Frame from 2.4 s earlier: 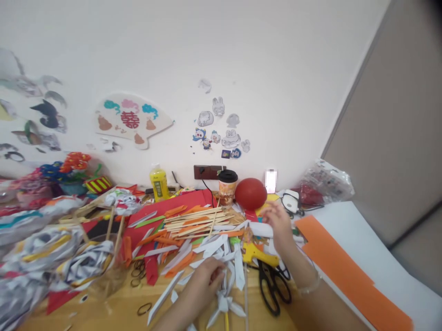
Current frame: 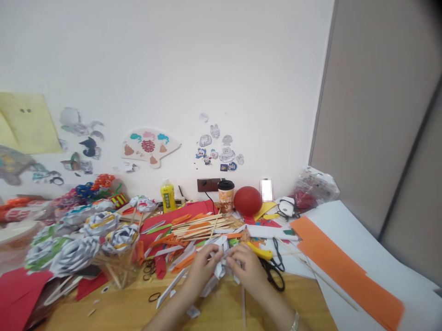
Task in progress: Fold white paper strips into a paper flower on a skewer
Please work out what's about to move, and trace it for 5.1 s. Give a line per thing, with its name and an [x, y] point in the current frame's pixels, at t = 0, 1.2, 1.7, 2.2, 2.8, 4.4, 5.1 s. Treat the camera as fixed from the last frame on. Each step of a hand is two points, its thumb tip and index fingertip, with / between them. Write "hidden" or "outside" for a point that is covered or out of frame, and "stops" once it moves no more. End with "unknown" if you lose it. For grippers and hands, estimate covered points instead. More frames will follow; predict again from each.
white and yellow paper flower: [220, 264] [225, 263] [226, 266] [229, 281] [228, 280] [223, 275] [217, 269]
left hand: [223, 251]/[222, 255] [224, 260]/[225, 257] [225, 262]/[223, 259] [232, 270]/[224, 269] [226, 272]/[224, 268] [221, 254]/[225, 265] [216, 245]/[216, 257]
right hand: [227, 258]/[225, 266] [230, 257]/[229, 256] [231, 261]/[232, 261] [231, 270]/[233, 266] [232, 266]/[232, 263] [234, 268]/[224, 264] [227, 272]/[215, 262]

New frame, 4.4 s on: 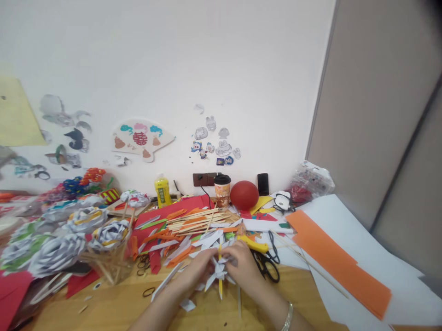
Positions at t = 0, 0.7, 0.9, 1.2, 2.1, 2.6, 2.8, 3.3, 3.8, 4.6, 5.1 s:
white and yellow paper flower: [219, 269] [213, 264] [211, 262] [217, 258] [223, 260] [225, 271] [227, 272] [224, 273] [223, 272] [220, 276] [217, 269]
left hand: [217, 249]/[221, 260] [212, 240]/[211, 252] [208, 239]/[209, 250] [216, 242]/[214, 251] [222, 253]/[219, 253] [226, 260]/[220, 259] [225, 261]/[220, 260] [223, 262]/[223, 266] unknown
right hand: [230, 262]/[220, 259] [223, 266]/[211, 257] [225, 264]/[211, 252] [226, 248]/[227, 237] [227, 253]/[225, 247] [226, 257]/[229, 252] [227, 258]/[227, 252] [227, 262]/[224, 260] [230, 261]/[221, 259] [227, 263]/[219, 271] [228, 263]/[211, 264]

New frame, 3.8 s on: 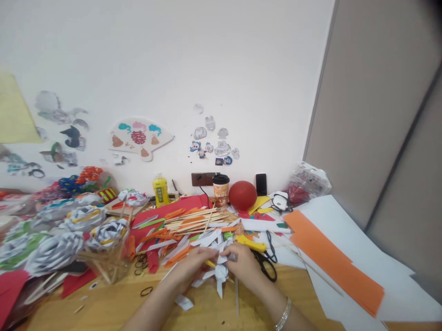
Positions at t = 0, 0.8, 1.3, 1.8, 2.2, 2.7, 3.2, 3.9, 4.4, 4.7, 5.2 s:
white and yellow paper flower: [220, 271] [217, 276] [215, 268] [217, 252] [222, 260] [221, 258] [221, 269] [220, 272] [217, 270] [216, 269] [214, 264]
right hand: [227, 261]/[219, 258] [225, 262]/[217, 270] [226, 263]/[209, 264] [226, 247]/[225, 237] [226, 253]/[226, 249] [225, 253]/[222, 253] [223, 261]/[226, 254] [225, 262]/[223, 261] [223, 260]/[219, 261] [220, 262]/[219, 268] [219, 263]/[215, 259]

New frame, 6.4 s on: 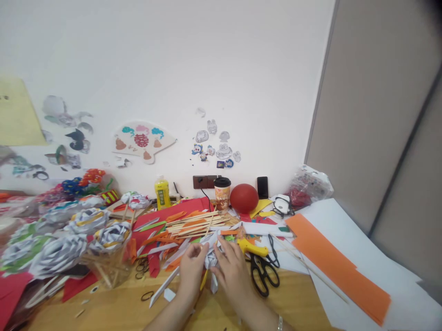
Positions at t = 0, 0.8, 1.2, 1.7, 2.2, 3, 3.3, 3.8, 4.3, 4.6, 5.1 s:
white and yellow paper flower: [211, 257] [218, 263] [218, 259] [223, 255] [225, 255] [222, 271] [222, 276] [223, 275] [220, 249] [223, 257] [225, 264]
left hand: [208, 243]/[205, 251] [222, 264]/[224, 256] [219, 261]/[219, 255] [218, 255]/[217, 252] [221, 258]/[222, 251] [222, 258]/[218, 263] [224, 258]/[218, 262] [224, 261]/[221, 258] [217, 244]/[215, 245] [217, 255]/[220, 246] [224, 256]/[223, 250]
right hand: [216, 265]/[211, 246] [223, 262]/[220, 261] [225, 259]/[220, 252] [233, 252]/[226, 243] [229, 250]/[229, 250] [225, 262]/[228, 263] [222, 263]/[229, 263] [222, 263]/[227, 258] [232, 243]/[233, 241] [230, 251]/[228, 246] [229, 248]/[227, 239]

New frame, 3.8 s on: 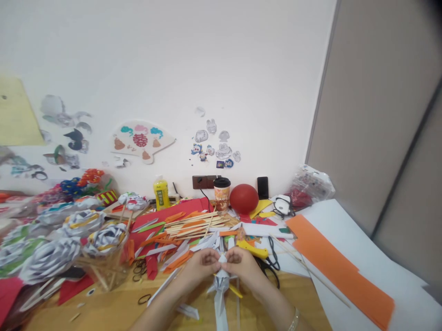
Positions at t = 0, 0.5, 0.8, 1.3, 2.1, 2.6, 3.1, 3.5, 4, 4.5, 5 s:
white and yellow paper flower: [222, 279] [219, 252] [222, 260] [224, 267] [222, 265] [224, 263] [225, 287] [221, 287] [222, 291] [223, 292] [221, 288]
left hand: [223, 264]/[220, 260] [216, 247]/[214, 248] [216, 258]/[219, 248] [223, 258]/[222, 253] [222, 261]/[223, 253] [219, 262]/[222, 260] [227, 268]/[221, 268] [224, 265]/[218, 268] [225, 272]/[221, 271] [226, 277]/[221, 273] [216, 274]/[216, 274]
right hand: [221, 266]/[226, 261] [231, 245]/[232, 244] [230, 253]/[227, 248] [229, 250]/[226, 241] [226, 257]/[224, 255] [227, 258]/[223, 265] [227, 267]/[228, 263] [222, 268]/[228, 265] [224, 272]/[228, 268] [223, 275]/[225, 269] [226, 274]/[223, 272]

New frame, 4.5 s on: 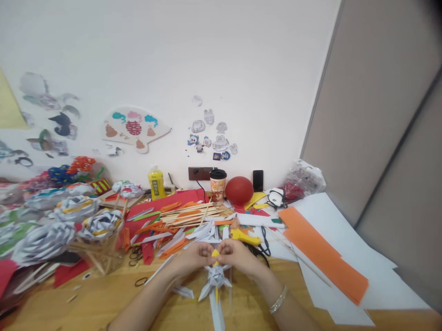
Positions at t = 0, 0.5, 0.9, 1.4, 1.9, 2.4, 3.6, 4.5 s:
white and yellow paper flower: [216, 275] [215, 272] [215, 264] [214, 268] [213, 263] [209, 259] [205, 254] [203, 251]
left hand: [220, 262]/[215, 258] [210, 259]/[210, 259] [211, 243]/[214, 246] [215, 250]/[211, 251] [214, 245]/[210, 249] [209, 243]/[207, 248] [202, 240]/[202, 245] [200, 235]/[200, 240]
right hand: [217, 260]/[219, 254] [219, 259]/[217, 258] [220, 251]/[217, 249] [216, 254]/[215, 252] [217, 251]/[215, 255] [216, 253]/[207, 252] [208, 262]/[201, 249] [207, 265]/[204, 241]

